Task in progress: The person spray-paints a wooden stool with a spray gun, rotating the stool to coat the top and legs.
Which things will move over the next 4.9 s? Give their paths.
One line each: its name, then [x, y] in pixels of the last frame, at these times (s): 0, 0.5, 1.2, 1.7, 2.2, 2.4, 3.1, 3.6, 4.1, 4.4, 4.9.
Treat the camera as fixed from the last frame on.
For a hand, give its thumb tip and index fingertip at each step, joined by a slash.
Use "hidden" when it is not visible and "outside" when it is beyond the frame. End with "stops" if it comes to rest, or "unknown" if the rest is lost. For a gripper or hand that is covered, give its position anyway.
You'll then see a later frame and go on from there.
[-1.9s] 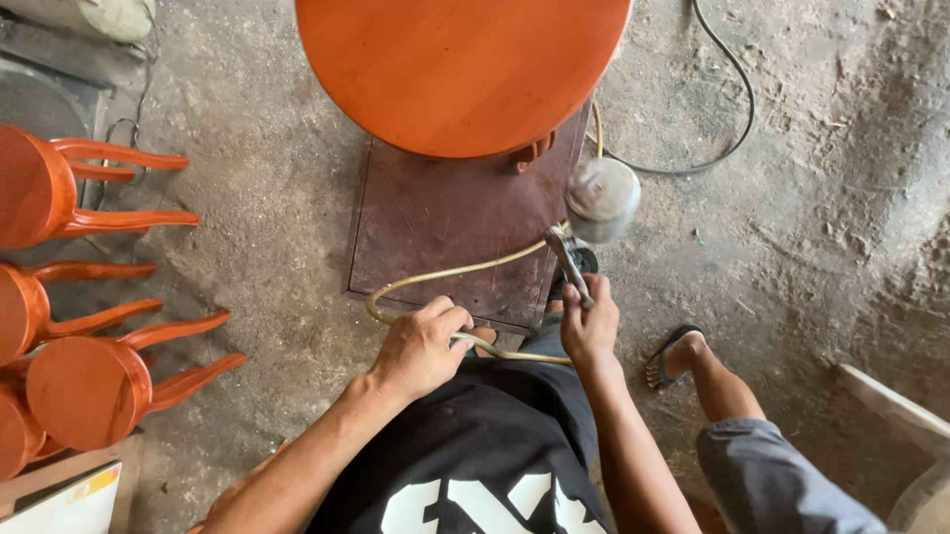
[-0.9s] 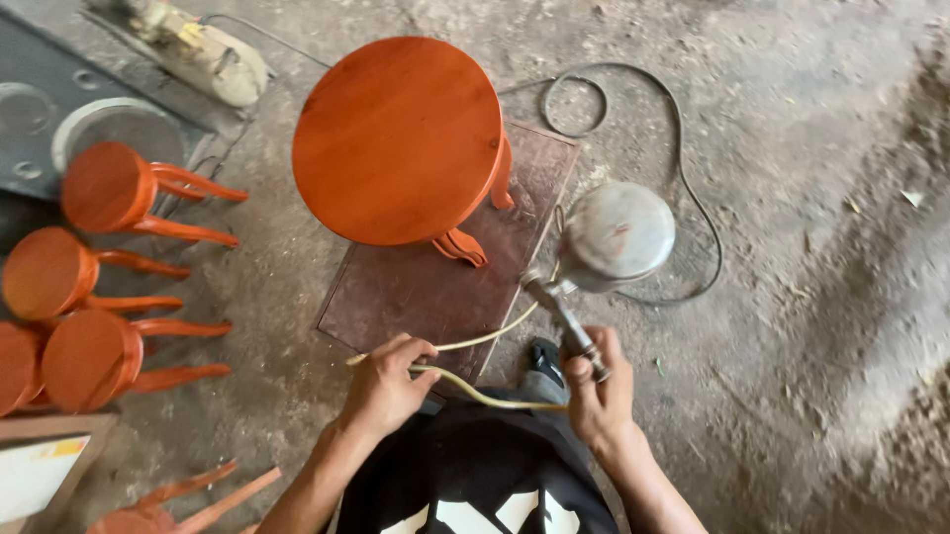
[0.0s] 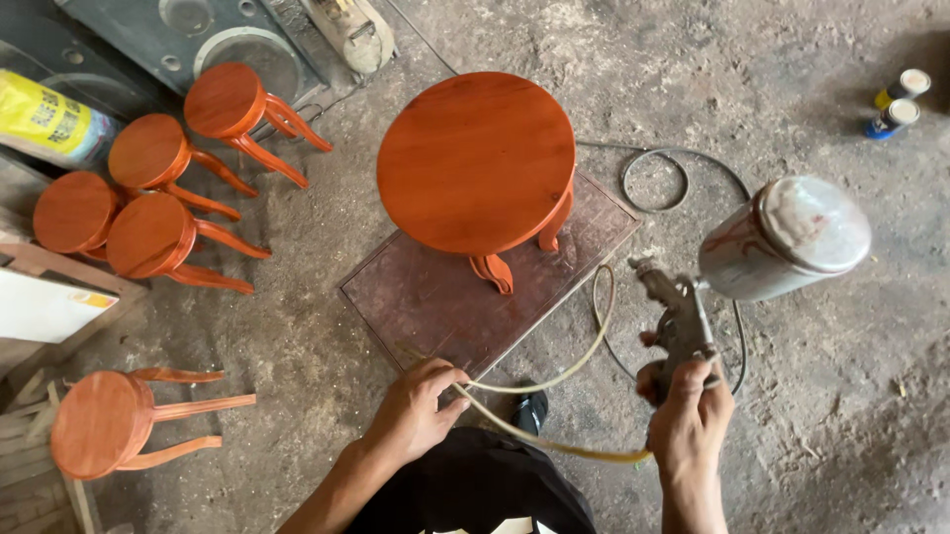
metal spray gun with paint cup: [698, 294] [497, 420] outside outside [435, 526] [412, 445] [421, 327] stops
yellow air hose: [534, 387] [620, 374] [509, 496] outside [666, 454] [633, 475] [560, 399] [566, 397] [628, 377] stops
left hand: [465, 403]/[461, 383] [496, 526]/[500, 523] outside outside outside/[479, 529] [446, 444]/[447, 447] [442, 320]/[445, 327] [442, 322]/[437, 340] [358, 248]/[362, 247] [359, 168]/[376, 189] [353, 156]/[374, 181]
right hand: [704, 367]/[659, 333] outside/[494, 456] outside outside outside outside outside outside/[495, 503] [599, 251]/[613, 235] [608, 104]/[592, 131] [588, 93]/[574, 134]

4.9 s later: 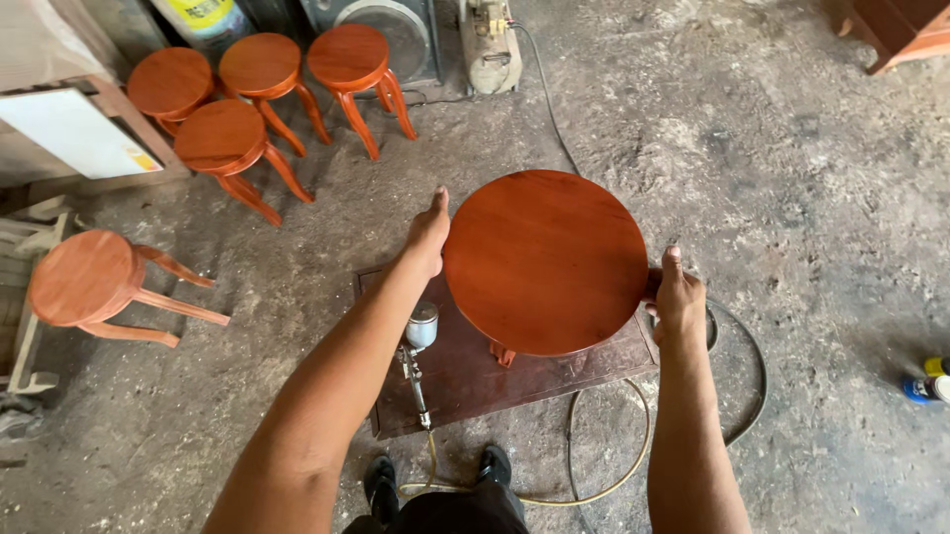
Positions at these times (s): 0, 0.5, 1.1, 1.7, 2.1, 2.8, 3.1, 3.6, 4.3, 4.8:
glossy dark orange wooden stool: [545, 264] [555, 270] [469, 335] outside outside outside outside outside [8, 111] [242, 151]
left hand: [439, 188]/[443, 212] [444, 184]/[445, 192] [179, 274]/[282, 301] outside outside outside outside outside outside [171, 101]/[192, 115]
right hand: [675, 250]/[643, 275] [704, 258]/[659, 287] [732, 292]/[676, 308] [143, 363]/[164, 370] outside outside outside outside [92, 116]/[79, 125] [311, 164]/[311, 170]

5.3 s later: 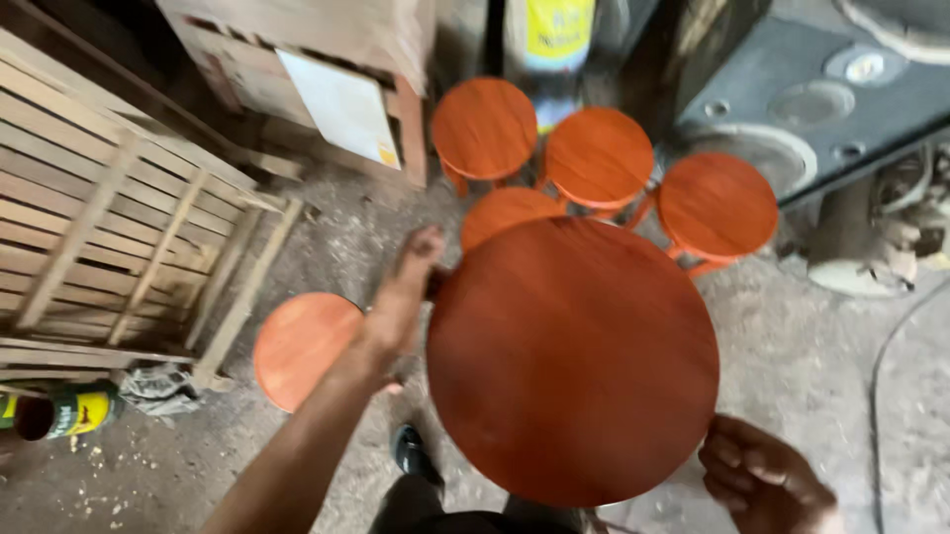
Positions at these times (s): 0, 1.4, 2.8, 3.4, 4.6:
glossy dark orange wooden stool: [572, 360] [385, 230] [492, 280] stops
pale matte orange wooden stool: [309, 352] [309, 352] [299, 437] outside outside
left hand: [431, 239]/[438, 224] [312, 158]/[316, 169] [275, 388]/[263, 386] outside outside
right hand: [760, 456]/[706, 424] [432, 210]/[440, 213] [353, 478]/[348, 496] outside outside

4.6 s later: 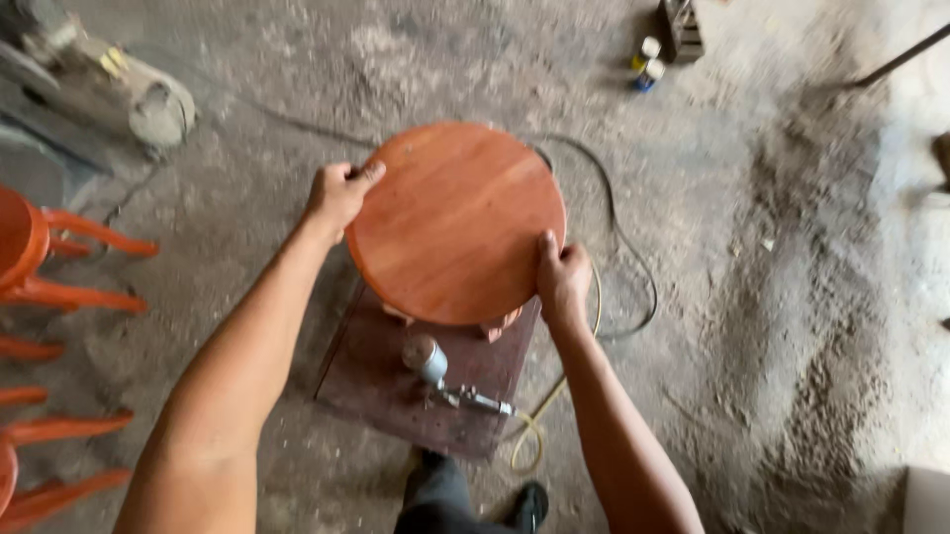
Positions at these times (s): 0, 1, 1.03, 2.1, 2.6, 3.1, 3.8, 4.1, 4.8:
metal spray gun with paint cup: [441, 386] [462, 422] [469, 429] outside outside outside outside [676, 532] outside
pale matte orange wooden stool: [456, 223] [457, 241] [457, 241] [457, 241] [462, 269] [464, 380] stops
yellow air hose: [549, 398] [568, 388] [569, 387] [599, 401] [560, 407] [582, 416] [570, 411] [570, 417] [542, 483]
left hand: [382, 177]/[373, 196] [480, 431]/[483, 435] [490, 442]/[492, 445] [464, 415]/[458, 407] [462, 311]/[456, 310] [376, 447]/[314, 430] [423, 374]/[377, 321] outside outside
right hand: [547, 233]/[549, 258] outside/[617, 500] outside/[620, 501] outside outside outside outside outside outside

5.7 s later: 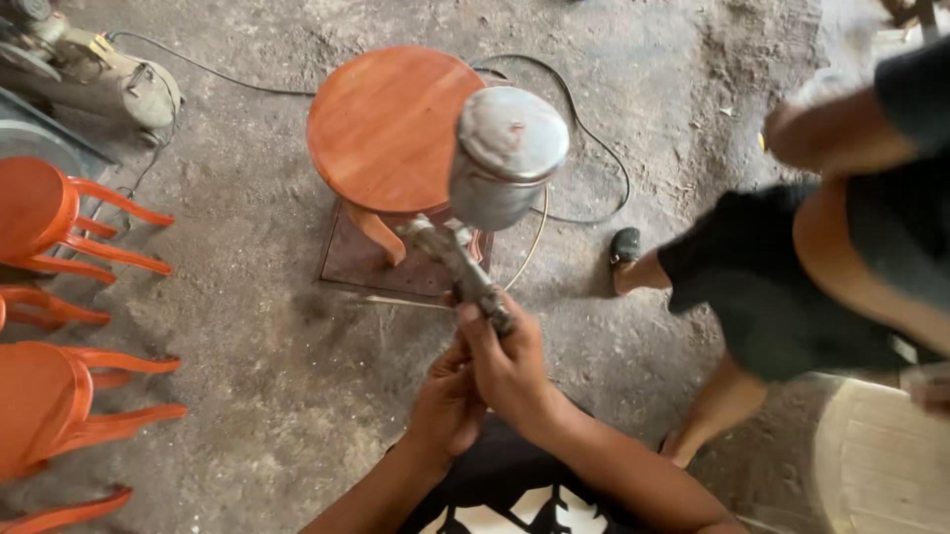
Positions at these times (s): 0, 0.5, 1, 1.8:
metal spray gun with paint cup: [465, 242] [525, 231] [680, 227] [642, 228]
yellow air hose: [531, 252] [582, 283] [625, 309] [639, 302]
left hand: [476, 363]/[489, 335] [514, 348]/[516, 345] [579, 321]/[564, 302] [480, 299]/[438, 283]
right hand: [468, 307]/[454, 300] [526, 291]/[501, 288] [714, 291]/[667, 272] [689, 272]/[644, 275]

